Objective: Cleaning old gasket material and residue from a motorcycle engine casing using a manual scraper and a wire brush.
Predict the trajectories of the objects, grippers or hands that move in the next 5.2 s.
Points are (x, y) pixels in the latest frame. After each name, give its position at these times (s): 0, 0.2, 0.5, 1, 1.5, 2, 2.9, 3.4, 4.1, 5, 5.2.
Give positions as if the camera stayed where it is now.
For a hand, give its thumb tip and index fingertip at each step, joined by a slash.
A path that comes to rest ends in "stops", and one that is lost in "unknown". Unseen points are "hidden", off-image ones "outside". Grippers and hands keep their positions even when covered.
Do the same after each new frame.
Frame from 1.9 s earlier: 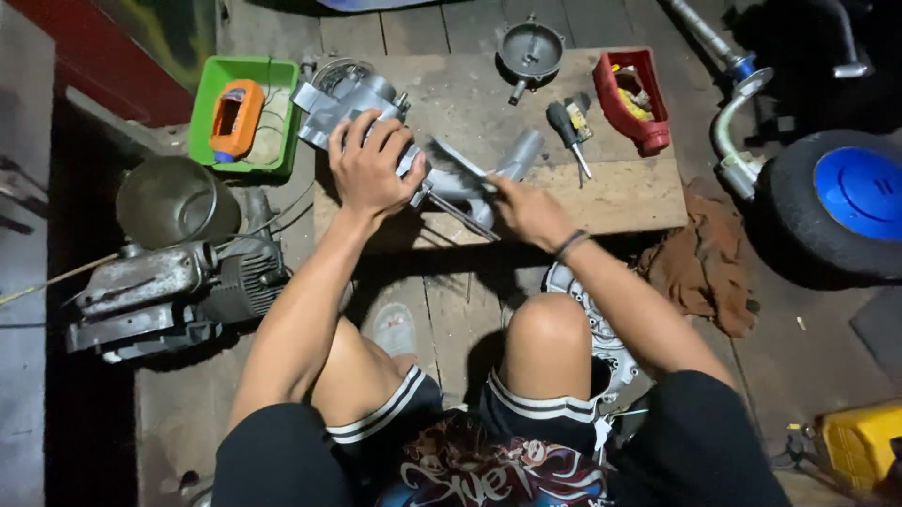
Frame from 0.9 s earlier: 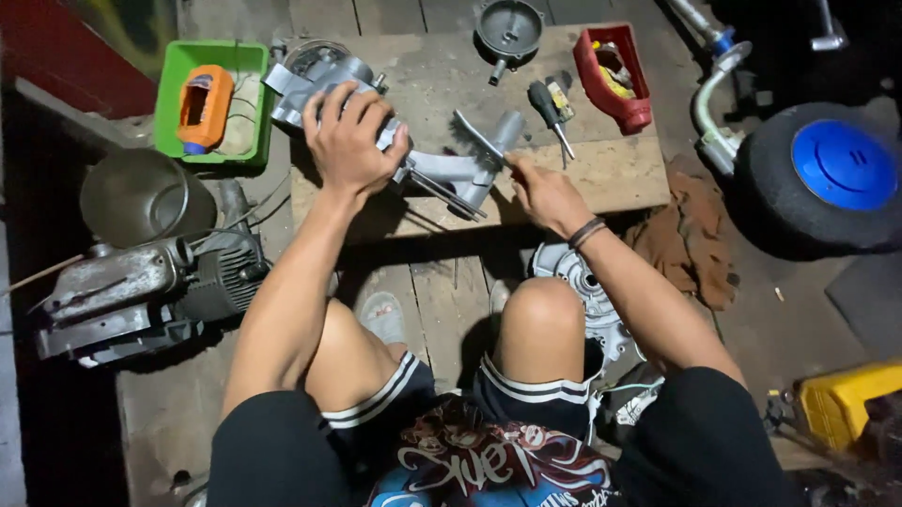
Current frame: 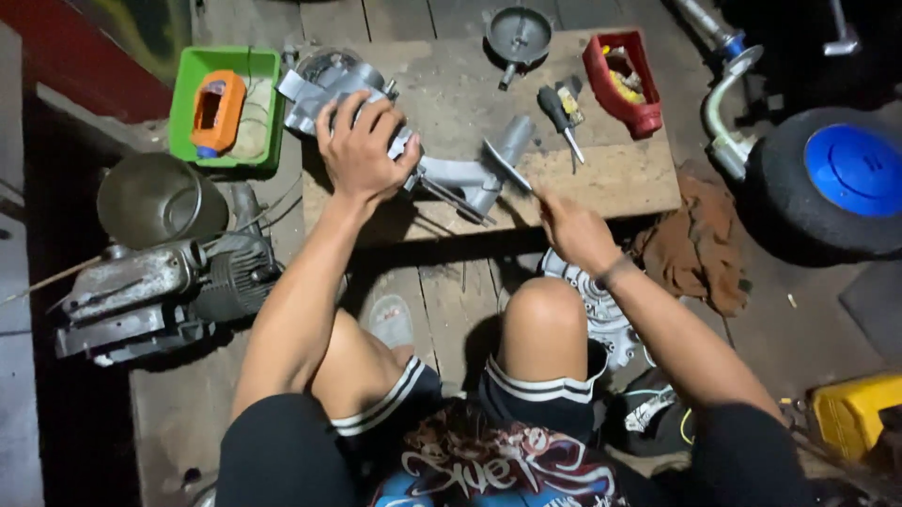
red-handled wire brush: (528, 187) (475, 147) (534, 186) (531, 198) (507, 186) (563, 136) (558, 170) (554, 186) (539, 130) (566, 161) (521, 116)
left hand: (414, 131)/(399, 117) (415, 131)/(401, 117) (413, 134)/(400, 118) (416, 134)/(401, 117) (413, 134)/(400, 118) (419, 138)/(402, 126) stops
right hand: (546, 217)/(541, 186) (490, 177)/(487, 148) (551, 217)/(545, 189) (549, 226)/(543, 199) (524, 216)/(516, 186) (573, 167)/(568, 142) (558, 197)/(566, 177) (557, 216)/(564, 198) (552, 157)/(550, 142) (579, 187)/(578, 175) (541, 135)/(529, 123)

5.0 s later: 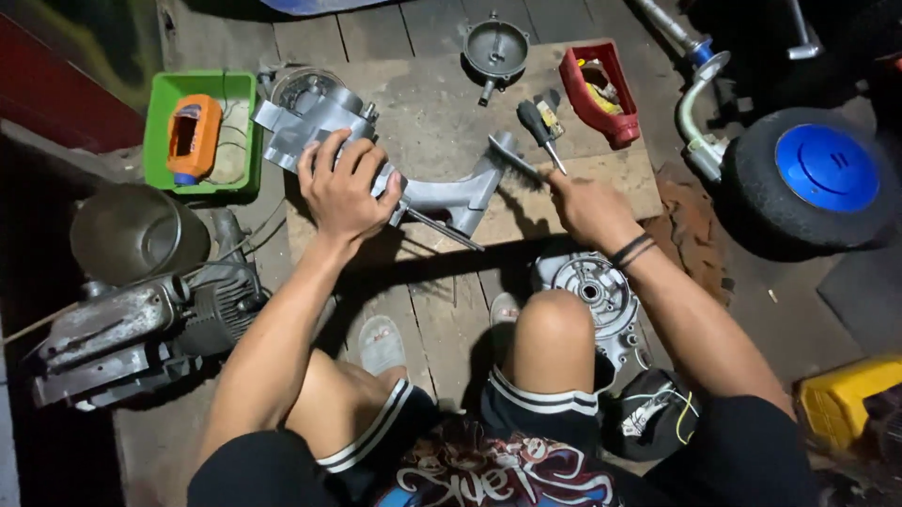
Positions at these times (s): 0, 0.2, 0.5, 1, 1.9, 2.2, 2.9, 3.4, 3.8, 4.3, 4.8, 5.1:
silver engine casing: (372, 161) (369, 158) (371, 160) (372, 157) (381, 171) (381, 168) (386, 166) (382, 170) (381, 168) (386, 174) (380, 168) (379, 167)
red-handled wire brush: (541, 175) (495, 133) (538, 178) (567, 75) (603, 149) (613, 146) (591, 146) (597, 130) (577, 146) stops
left hand: (399, 169)/(383, 156) (396, 167)/(379, 153) (396, 170)/(381, 155) (394, 163)/(380, 149) (403, 137)/(388, 122) (405, 140)/(386, 129) (410, 142)/(391, 125) (410, 136)/(393, 126) (412, 133)/(395, 123) (417, 142)/(407, 120) (465, 233)/(458, 186) (460, 204)/(487, 188)
right hand: (556, 199)/(554, 187) (516, 150)/(503, 139) (559, 203)/(551, 188) (565, 112)/(582, 86) (605, 182)/(618, 166) (615, 178)/(629, 164) (598, 177)/(610, 159) (601, 158)/(614, 157) (588, 167)/(602, 185) (580, 171)/(592, 182) (585, 172)/(599, 180) (587, 173)/(600, 178)

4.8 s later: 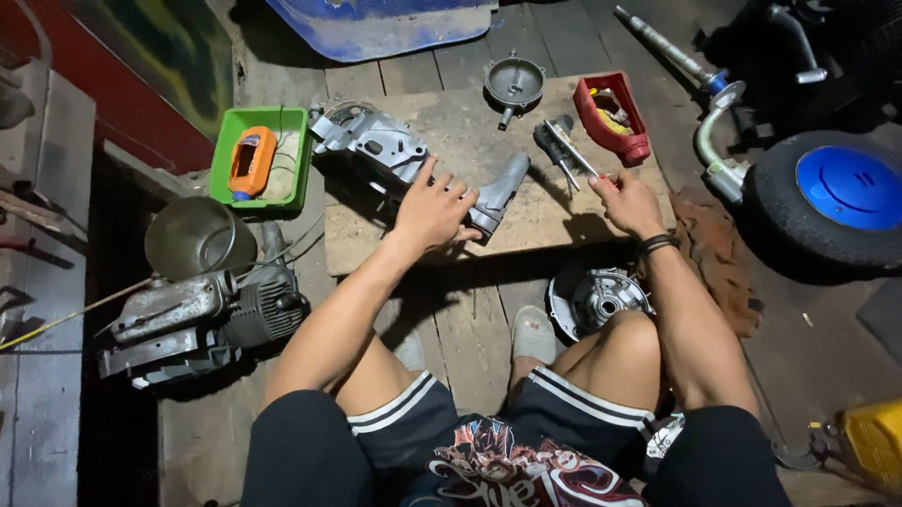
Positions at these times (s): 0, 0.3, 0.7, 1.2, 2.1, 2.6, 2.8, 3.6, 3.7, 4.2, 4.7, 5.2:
left hand: (478, 234)/(472, 189) (472, 204)/(496, 188) (469, 194)/(498, 186) (468, 204)/(498, 189) (499, 226)/(497, 218) (500, 226)/(498, 216) (499, 223)/(497, 214) (496, 215)/(487, 212) (496, 215)/(488, 212) (493, 210)/(484, 207) stops

